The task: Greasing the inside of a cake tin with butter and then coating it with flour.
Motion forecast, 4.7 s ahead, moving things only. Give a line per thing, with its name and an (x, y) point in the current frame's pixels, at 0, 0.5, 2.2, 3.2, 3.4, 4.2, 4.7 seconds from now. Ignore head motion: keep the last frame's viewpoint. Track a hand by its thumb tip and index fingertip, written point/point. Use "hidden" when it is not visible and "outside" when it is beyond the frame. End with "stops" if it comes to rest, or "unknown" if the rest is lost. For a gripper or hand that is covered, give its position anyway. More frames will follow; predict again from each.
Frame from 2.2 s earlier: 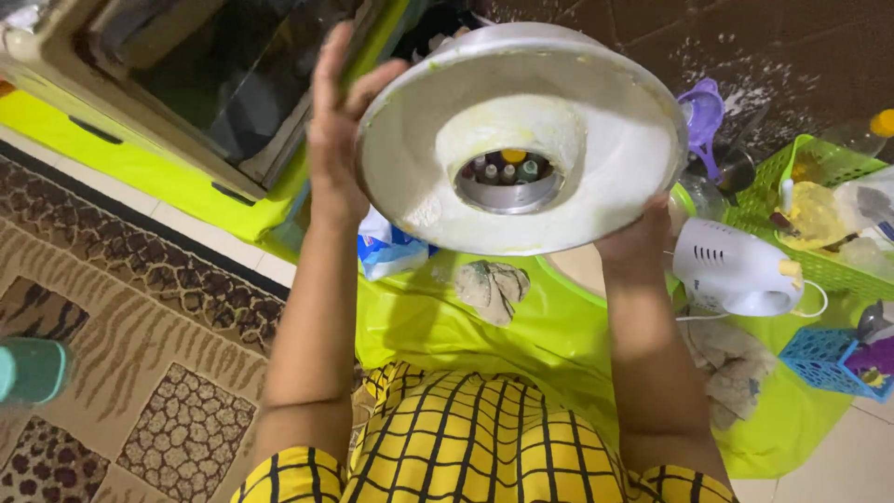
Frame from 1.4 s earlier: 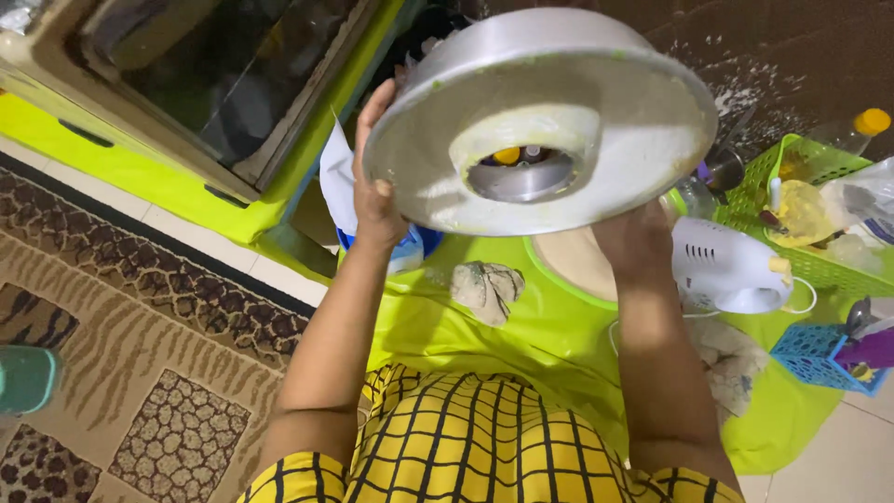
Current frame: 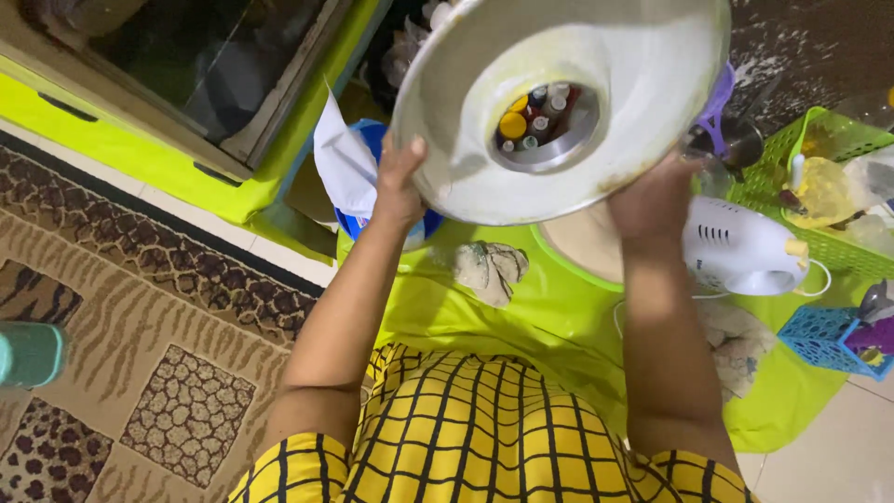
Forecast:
metal ring cake tin: (557, 92) (550, 120) (551, 112) (564, 128) (559, 126) (541, 131) (565, 113)
left hand: (406, 151)/(405, 118) (415, 149)/(442, 64) (421, 152)/(422, 56) (384, 211)/(411, 166) (394, 195)/(414, 156) (425, 138)/(429, 62) (401, 196)/(414, 134)
right hand: (659, 146)/(665, 101) (651, 153)/(639, 117) (595, 177)/(631, 153) (719, 179)/(688, 137) (670, 181)/(666, 142) (614, 170)/(644, 133) (686, 168)/(660, 123)

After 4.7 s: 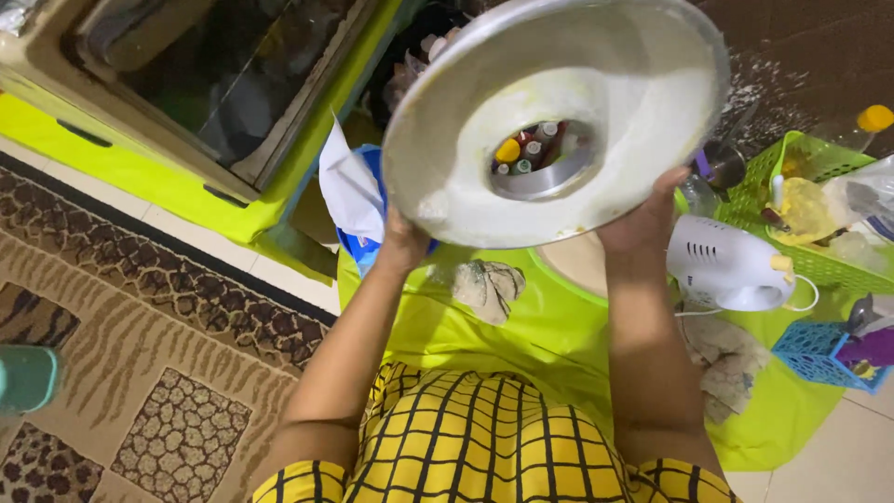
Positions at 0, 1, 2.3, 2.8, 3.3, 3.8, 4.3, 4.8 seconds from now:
metal ring cake tin: (553, 126) (542, 132) (498, 223) (516, 179) (497, 169) (512, 219) (496, 223) (534, 166)
left hand: (397, 207)/(410, 148) (396, 142)/(416, 46) (449, 131)/(451, 122) (357, 173)/(388, 118) (387, 180)/(377, 144) (404, 215)/(414, 181) (419, 184)/(447, 119) (381, 159)/(407, 132)
right hand: (670, 176)/(645, 134) (669, 187)/(630, 138) (585, 201)/(607, 156) (638, 175)/(616, 175) (647, 186)/(647, 137) (632, 200)/(643, 143) (628, 199)/(608, 179) (669, 174)/(637, 164)

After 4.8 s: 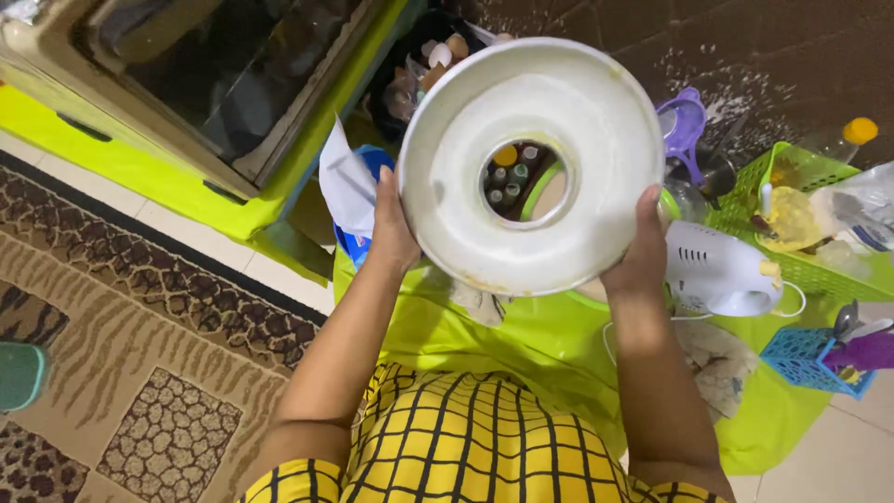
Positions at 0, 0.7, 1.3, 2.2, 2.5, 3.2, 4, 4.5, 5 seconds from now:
metal ring cake tin: (529, 169) (520, 150) (518, 206) (580, 165) (577, 174) (515, 175) (568, 162) (540, 172) (516, 161)
left hand: (377, 159)/(404, 133) (429, 167)/(407, 105) (435, 171)/(442, 74) (478, 203)/(458, 96) (487, 187)/(447, 68) (433, 183)/(423, 63) (331, 154)/(376, 87) (409, 181)/(420, 169) (381, 173)/(410, 169)
right hand: (663, 179)/(631, 169) (732, 206)/(713, 149) (619, 223)/(623, 182) (691, 219)/(668, 181) (682, 193)/(689, 165) (629, 222)/(631, 175) (692, 198)/(652, 168) (675, 167)/(671, 136) (610, 153)/(623, 101)

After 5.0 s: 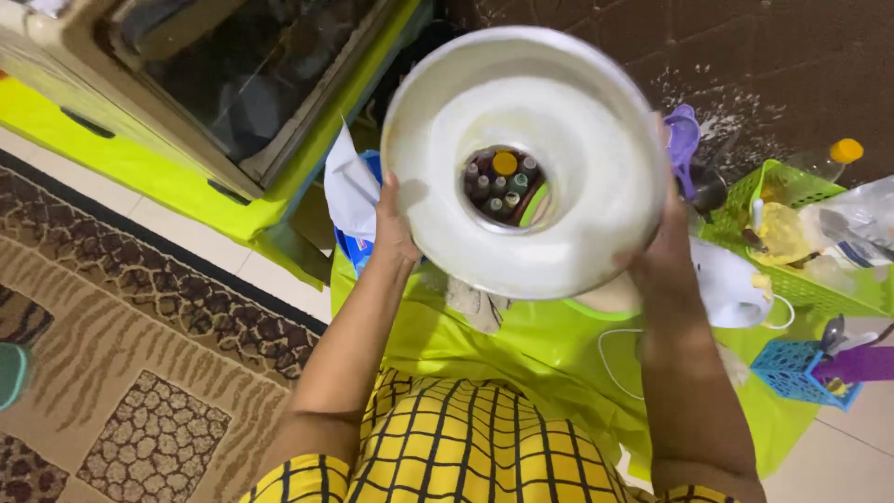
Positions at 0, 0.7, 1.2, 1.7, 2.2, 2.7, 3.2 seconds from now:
metal ring cake tin: (521, 166) (522, 151) (525, 169) (492, 86) (466, 54) (454, 78) (461, 100)
small crumpled stained rag: (478, 306) (478, 306) (478, 306) (478, 306) (478, 306) (471, 311) (477, 276)
left hand: (386, 174)/(413, 171) (374, 168)/(400, 159) (394, 152)/(420, 156) (389, 107)/(408, 104) (401, 80)/(434, 86) (395, 109)/(387, 132) (463, 242)/(453, 209)
right hand: (617, 161)/(631, 111) (633, 219)/(642, 146) (714, 246)/(663, 189) (546, 326)/(535, 360) (513, 345)/(509, 322) (476, 336)/(478, 299) (494, 302)/(498, 276)

